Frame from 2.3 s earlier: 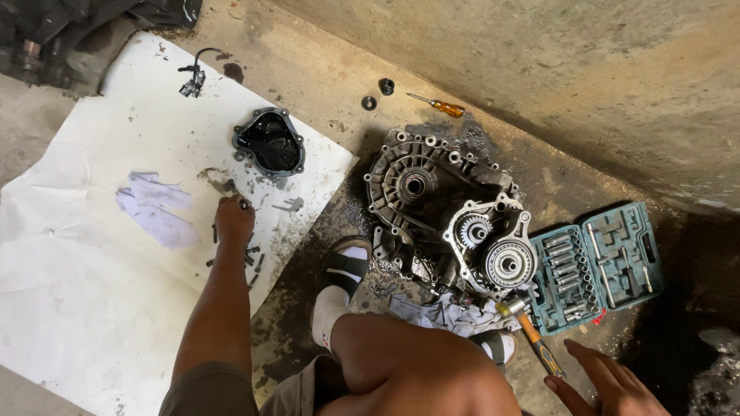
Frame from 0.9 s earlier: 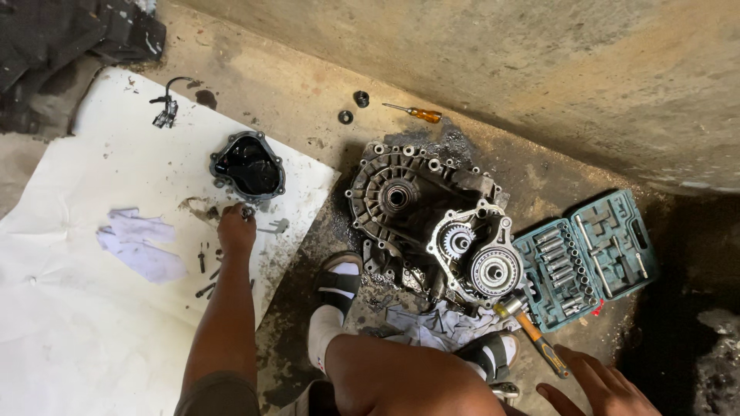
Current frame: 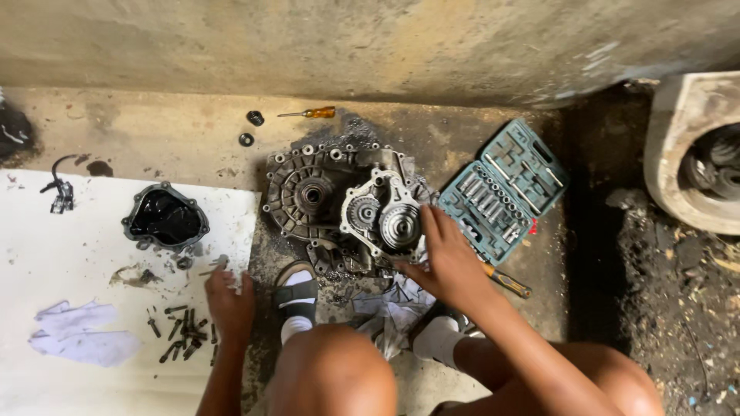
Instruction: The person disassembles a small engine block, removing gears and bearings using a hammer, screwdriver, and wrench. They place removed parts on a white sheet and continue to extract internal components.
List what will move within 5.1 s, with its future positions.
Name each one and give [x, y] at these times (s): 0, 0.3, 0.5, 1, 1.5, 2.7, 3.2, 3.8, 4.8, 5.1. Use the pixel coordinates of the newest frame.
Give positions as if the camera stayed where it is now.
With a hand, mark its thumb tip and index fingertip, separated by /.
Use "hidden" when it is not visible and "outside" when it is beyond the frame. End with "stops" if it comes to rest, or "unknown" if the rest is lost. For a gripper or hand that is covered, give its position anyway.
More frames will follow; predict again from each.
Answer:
left hand: [246, 270]/[223, 261] [244, 281]/[227, 264] [207, 268]/[196, 249] [334, 238]/[342, 187] [357, 232]/[369, 191] [400, 184]/[375, 203] [394, 185]/[380, 190] [368, 182]/[367, 181] [379, 181]/[375, 177] [378, 180]/[352, 198]
right hand: [398, 264]/[427, 205] [384, 245]/[407, 183] [380, 236]/[401, 174] [399, 226]/[423, 201] [394, 218]/[403, 224] [400, 198]/[399, 206] [399, 198]/[396, 201] [399, 203]/[395, 202] [400, 219]/[396, 220] [397, 213]/[394, 218]

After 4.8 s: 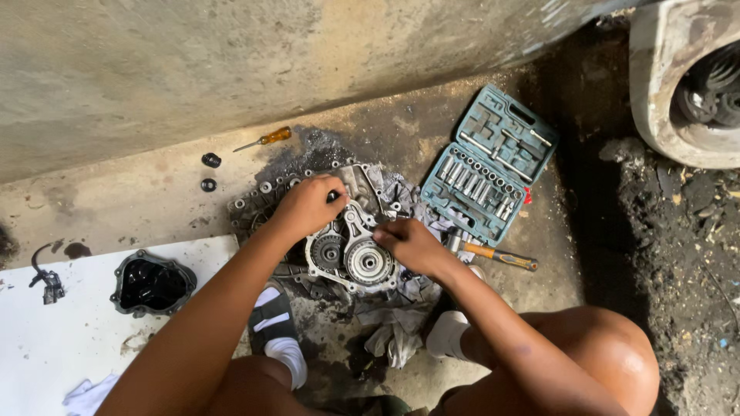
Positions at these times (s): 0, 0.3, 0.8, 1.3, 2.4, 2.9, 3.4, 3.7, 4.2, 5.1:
left hand: [347, 201]/[342, 196] [344, 201]/[325, 224] [355, 202]/[336, 223] [353, 204]/[334, 222] [355, 200]/[336, 222] [355, 201]/[335, 222] [356, 219]/[350, 221] [354, 221]/[353, 223] [357, 224]/[359, 220] [348, 205]/[319, 173]
right hand: [377, 236]/[375, 235] [372, 229]/[373, 232] [364, 219]/[368, 225] [362, 216]/[366, 221] [365, 242]/[377, 242] [364, 247]/[370, 256] [366, 252]/[381, 252] [368, 260]/[364, 231] [374, 260]/[371, 232] [390, 181]/[393, 166]

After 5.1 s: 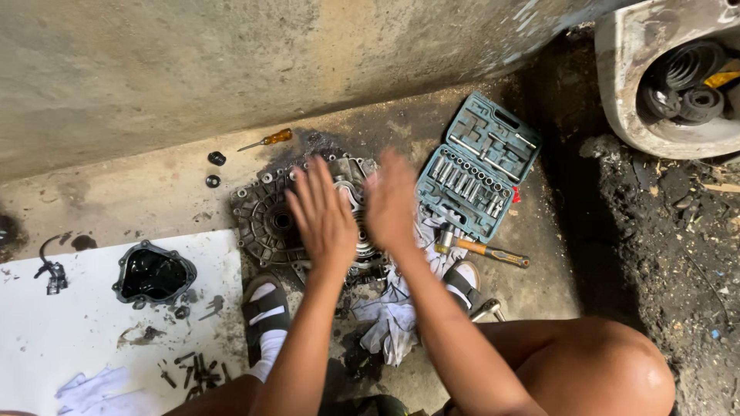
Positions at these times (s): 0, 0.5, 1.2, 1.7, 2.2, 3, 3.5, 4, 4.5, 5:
silver ring bearing: [358, 232] [358, 232] [358, 232] [358, 232] [358, 230] [356, 229] [354, 229] [352, 229] [353, 229] [305, 203]
black and red handled screwdriver: [418, 264] [418, 264] [414, 261] [446, 286] [436, 274] [430, 279] [435, 256] [409, 256] [414, 262] [435, 251]
left hand: [342, 186]/[316, 156] [346, 229]/[332, 203] [354, 253]/[343, 216] [357, 245]/[351, 209] [358, 245]/[349, 211] [357, 246]/[347, 209] [354, 245]/[346, 208] [352, 250]/[344, 210] [357, 248]/[356, 214] [310, 206]/[310, 214]
right hand: [381, 167]/[385, 157] [475, 171]/[471, 181] [402, 251]/[411, 265] [441, 291]/[451, 303] [445, 292]/[453, 275] [433, 294]/[441, 288] [443, 270]/[447, 266] [409, 265]/[417, 264] [423, 277]/[424, 264] [444, 267]/[440, 251]

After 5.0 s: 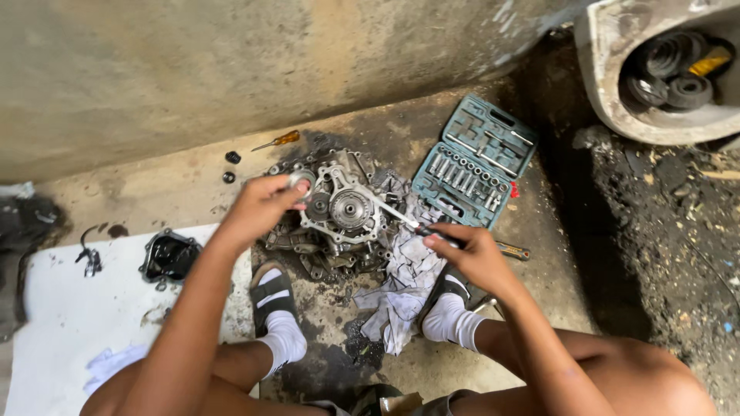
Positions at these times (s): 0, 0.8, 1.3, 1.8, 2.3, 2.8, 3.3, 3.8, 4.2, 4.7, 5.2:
silver ring bearing: [301, 183] [71, 249] [160, 295] [217, 317] [237, 252] [228, 241] stops
black and red handled screwdriver: [420, 228] [453, 213] [457, 213] [461, 222] [437, 284] [416, 276] stops
left hand: [305, 187]/[307, 196] [80, 256]/[78, 221] [188, 295]/[163, 270] [234, 307]/[215, 314] [248, 258]/[233, 240] [248, 212]/[238, 204] [347, 219]/[338, 220] [343, 214]/[335, 218] [346, 218]/[341, 223] stops
right hand: [428, 243]/[427, 231] [462, 227]/[463, 219] [465, 226]/[467, 218] [466, 231]/[468, 235] [433, 290]/[443, 283] [425, 232]/[424, 232] [380, 218]/[377, 216] [367, 210]/[368, 216] [365, 212]/[370, 218] [368, 218]/[373, 220] [369, 223]/[372, 228]

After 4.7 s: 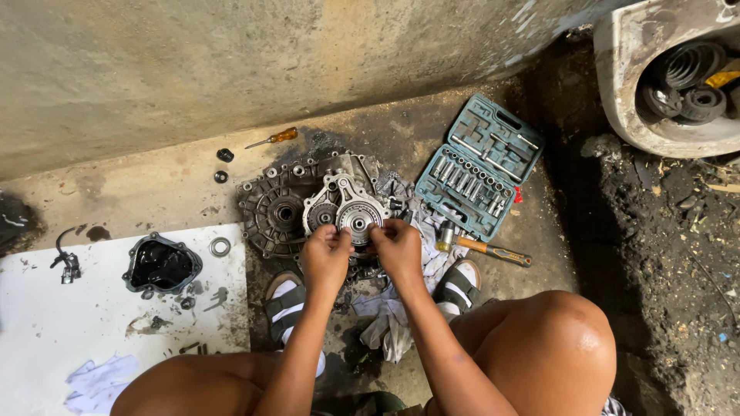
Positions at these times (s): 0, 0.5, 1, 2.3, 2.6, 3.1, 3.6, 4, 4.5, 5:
black and red handled screwdriver: [416, 280] [416, 280] [416, 280] [416, 280] [416, 280] [417, 277] [428, 256] [412, 245] [404, 245] [408, 231]
left hand: [348, 228]/[340, 229] [349, 232]/[339, 235] [345, 210]/[335, 210] [351, 214]/[337, 218] [348, 217]/[337, 217] stops
right hand: [373, 226]/[377, 227] [373, 231]/[376, 235] [369, 232]/[374, 225] [369, 222]/[375, 220] [402, 210]/[402, 214] [403, 270]/[411, 262] [437, 279]/[435, 255] [420, 257]/[416, 242] [430, 264]/[410, 239] [433, 244]/[411, 222]

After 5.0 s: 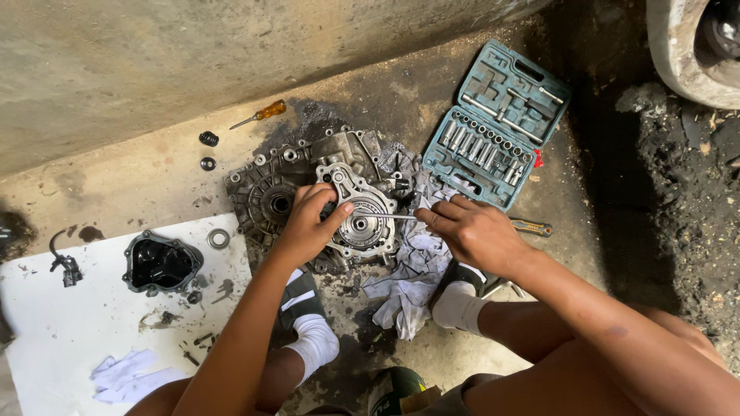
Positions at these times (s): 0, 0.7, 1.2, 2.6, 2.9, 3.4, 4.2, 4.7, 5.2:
black and red handled screwdriver: [416, 217] [411, 207] [402, 198] [414, 240] [408, 240] [407, 234] stops
left hand: [351, 210]/[339, 202] [349, 209]/[334, 202] [341, 214]/[332, 199] [345, 214]/[336, 200] [344, 213]/[337, 199] [344, 213]/[336, 199] [339, 219]/[328, 197] [335, 227]/[324, 222] [335, 232]/[323, 223]
right hand: [445, 233]/[420, 210] [447, 220]/[414, 200] [443, 211]/[405, 192] [435, 249]/[424, 235] [433, 260]/[423, 237] [434, 253]/[408, 227] [416, 251]/[407, 239] [414, 249]/[404, 238] [425, 251]/[405, 231]

